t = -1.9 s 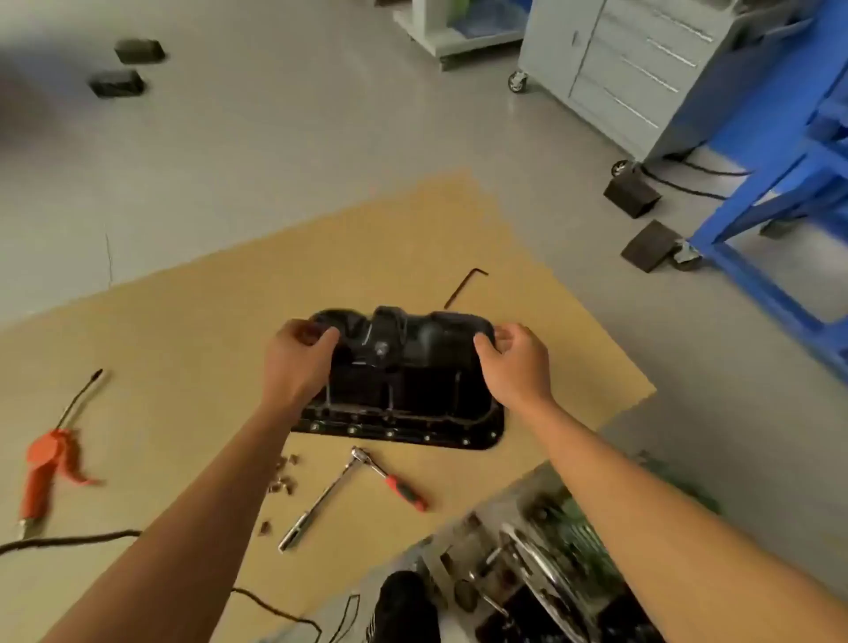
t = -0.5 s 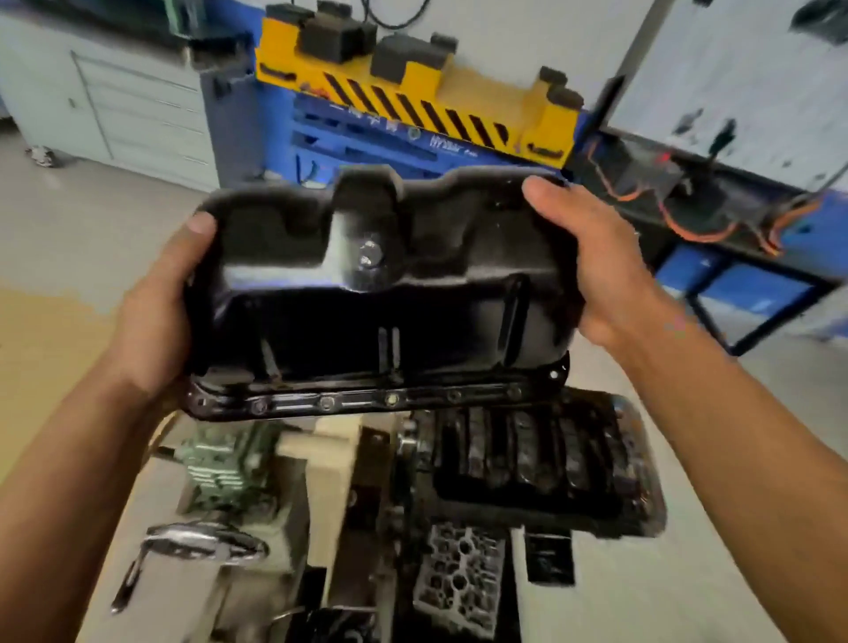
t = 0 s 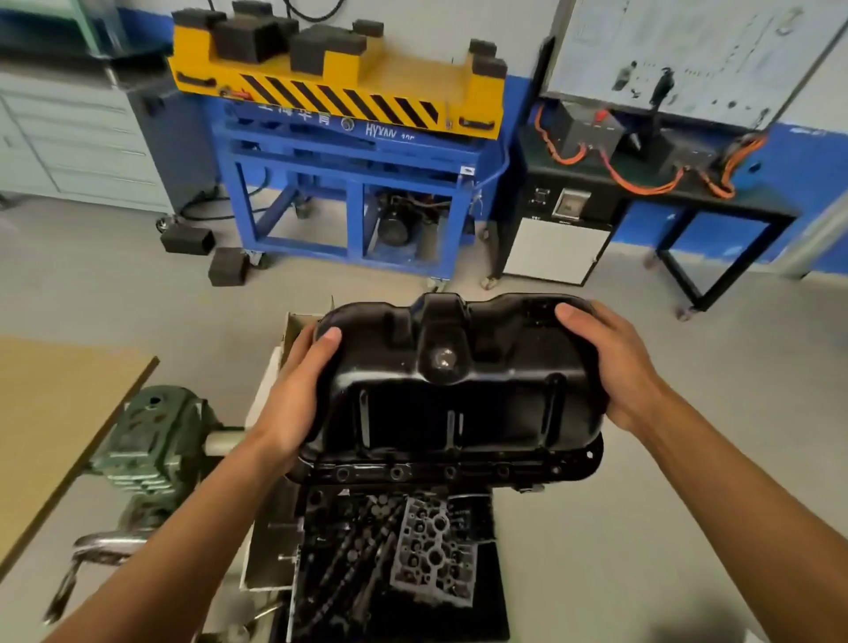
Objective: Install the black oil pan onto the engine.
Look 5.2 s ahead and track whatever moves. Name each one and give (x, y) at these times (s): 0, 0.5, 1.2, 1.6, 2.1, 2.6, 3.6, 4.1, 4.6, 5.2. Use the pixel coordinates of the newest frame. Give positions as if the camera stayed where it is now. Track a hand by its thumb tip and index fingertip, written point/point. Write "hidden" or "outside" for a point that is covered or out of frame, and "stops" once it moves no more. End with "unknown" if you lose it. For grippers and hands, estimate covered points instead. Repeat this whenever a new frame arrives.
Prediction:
black oil pan: (450, 391) (470, 390) (463, 398) (464, 401) (464, 402) (461, 404) hidden hidden hidden hidden
left hand: (339, 327)/(355, 323) (372, 329)/(375, 328) (367, 345)/(371, 341) (369, 347)/(369, 343) (367, 346)/(367, 342) (363, 349)/(352, 342) outside outside outside outside
right hand: (555, 308)/(545, 306) (566, 321)/(552, 320) (550, 337)/(538, 336) (550, 340)/(538, 339) (552, 338)/(537, 337) (559, 333)/(547, 332) outside outside outside outside

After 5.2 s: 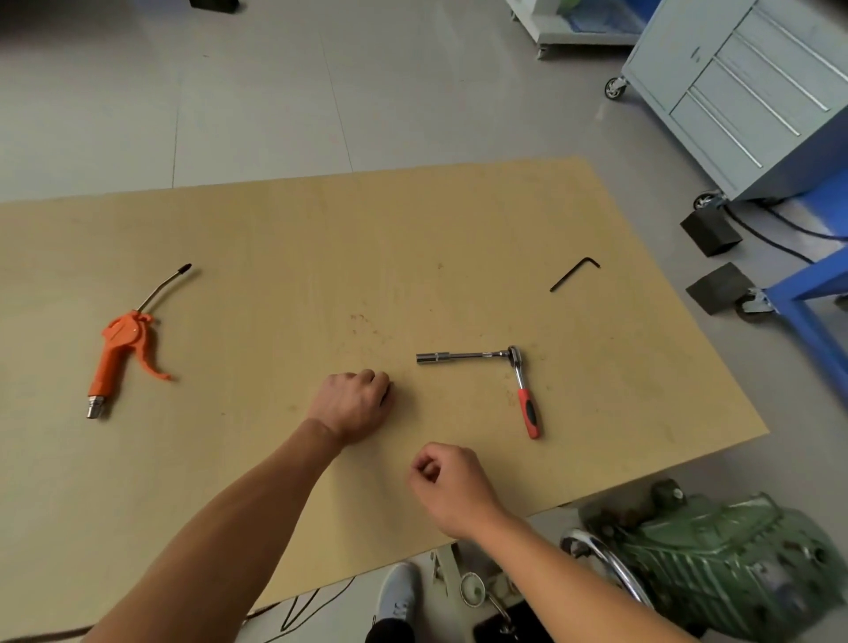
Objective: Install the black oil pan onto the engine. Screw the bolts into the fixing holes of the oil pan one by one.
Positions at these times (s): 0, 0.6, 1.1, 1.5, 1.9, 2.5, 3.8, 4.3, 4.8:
handful of small bolts: (384, 392) (297, 374) (260, 400) (256, 406) (250, 415) (231, 429) hidden hidden hidden
left hand: (388, 393)/(372, 397) (304, 348)/(301, 356) (255, 379)/(268, 383) (222, 374)/(269, 375) (232, 389)/(256, 388) (220, 403)/(232, 401) unknown
right hand: (410, 473)/(412, 481) (360, 428)/(360, 438) (328, 426)/(302, 384) (351, 421)/(342, 421) (275, 436)/(264, 419) (292, 412)/(291, 413) unknown

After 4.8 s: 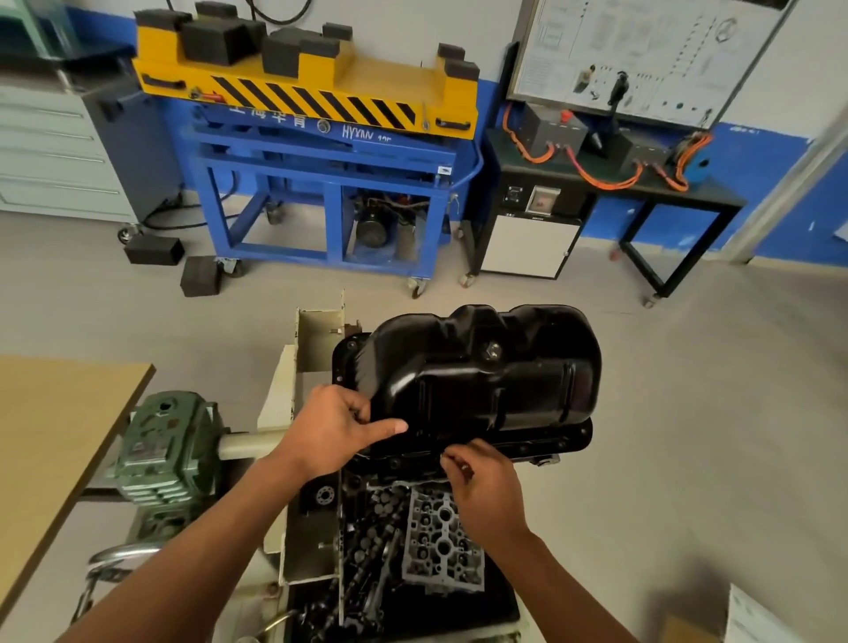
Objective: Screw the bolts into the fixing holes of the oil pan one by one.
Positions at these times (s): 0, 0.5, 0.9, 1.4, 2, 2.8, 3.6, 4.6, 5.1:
left hand: (404, 426)/(351, 436) (402, 424)/(356, 433) (404, 424)/(352, 438) (403, 424)/(352, 438) (403, 424)/(349, 435) (403, 425)/(350, 435) (403, 425)/(350, 438) (403, 426)/(349, 441) (320, 387)/(335, 420)
right hand: (446, 455)/(442, 457) (439, 456)/(437, 460) (434, 455)/(445, 469) (438, 456)/(436, 462) (442, 460)/(440, 469) (433, 453)/(445, 481) (427, 447)/(445, 474) (431, 447)/(443, 469) (419, 442)/(430, 468)

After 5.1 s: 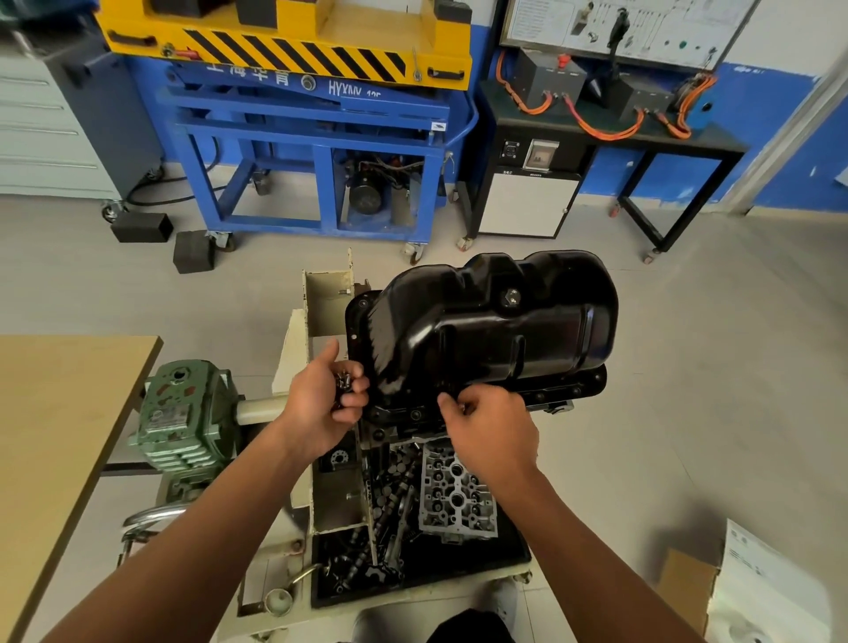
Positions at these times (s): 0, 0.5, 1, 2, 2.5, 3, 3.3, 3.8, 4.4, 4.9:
handful of small bolts: (344, 384) (352, 418) (357, 430) hidden hidden hidden hidden hidden hidden hidden
small metal bolt: hidden hidden (391, 405) (377, 411) stops
left hand: (337, 344)/(356, 374) (352, 372)/(384, 408) (362, 399)/(381, 415) (375, 404)/(375, 413) (376, 404)/(373, 417) (363, 384)/(362, 406) (357, 329)/(358, 330) (364, 328)/(368, 303) stops
right hand: (440, 392)/(452, 417) (361, 407)/(344, 400) (386, 411)/(380, 406) (373, 413)/(374, 430) (377, 409)/(377, 420) (372, 411)/(371, 413) (372, 413)/(375, 431) (367, 412)/(371, 401) (374, 412)/(378, 423) (368, 414)/(370, 402)

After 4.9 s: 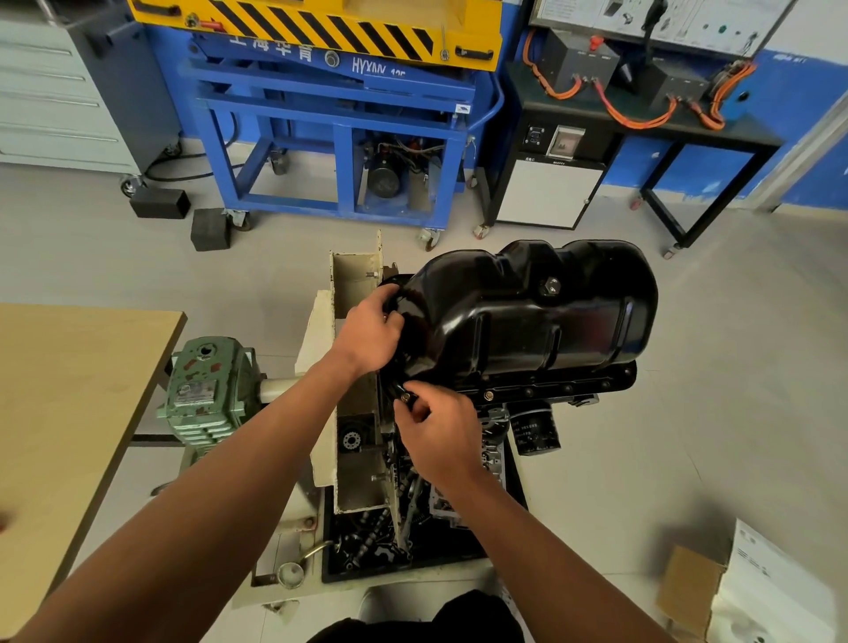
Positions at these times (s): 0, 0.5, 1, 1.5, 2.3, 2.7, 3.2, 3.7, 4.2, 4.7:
handful of small bolts: hidden hidden hidden hidden (370, 361) (374, 372) (378, 382) (396, 390) (399, 391) hidden
small metal bolt: hidden hidden hidden hidden hidden hidden (396, 357) (429, 364) (440, 367) (445, 398)
left hand: (394, 312)/(399, 287) (394, 313)/(398, 289) (394, 314)/(398, 289) (394, 316)/(396, 290) (366, 331)/(398, 345) (382, 338)/(409, 345) (394, 346)/(405, 375) (429, 358)/(433, 384) (431, 364)/(442, 383) (396, 317)/(397, 348)
right hand: (397, 398)/(399, 386) (393, 394)/(406, 399) (393, 398)/(404, 396) (398, 401)/(400, 388) (394, 387)/(403, 401) (384, 364)/(379, 347) (403, 351)/(400, 355) (424, 369)/(422, 365) (442, 372)/(441, 359) (445, 401)/(445, 408)

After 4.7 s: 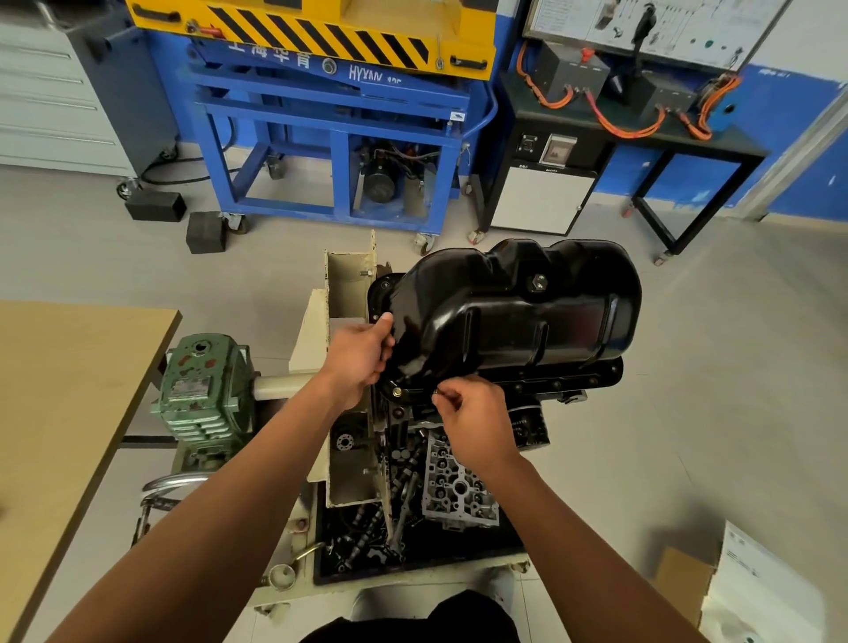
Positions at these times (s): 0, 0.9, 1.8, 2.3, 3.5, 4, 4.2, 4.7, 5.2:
left hand: (389, 313)/(389, 342) (395, 307)/(393, 337) (395, 310)/(392, 339) (395, 310)/(391, 340) (395, 312)/(391, 340) (395, 311)/(391, 340) (395, 311)/(392, 341) (367, 315)/(397, 343) (430, 321)/(456, 324)
right hand: (437, 395)/(436, 402) (420, 393)/(436, 407) (426, 388)/(435, 402) (428, 389)/(428, 395) (425, 387)/(442, 406) (420, 384)/(441, 407) (428, 388)/(438, 407) (427, 381)/(441, 406) (436, 357)/(425, 361)

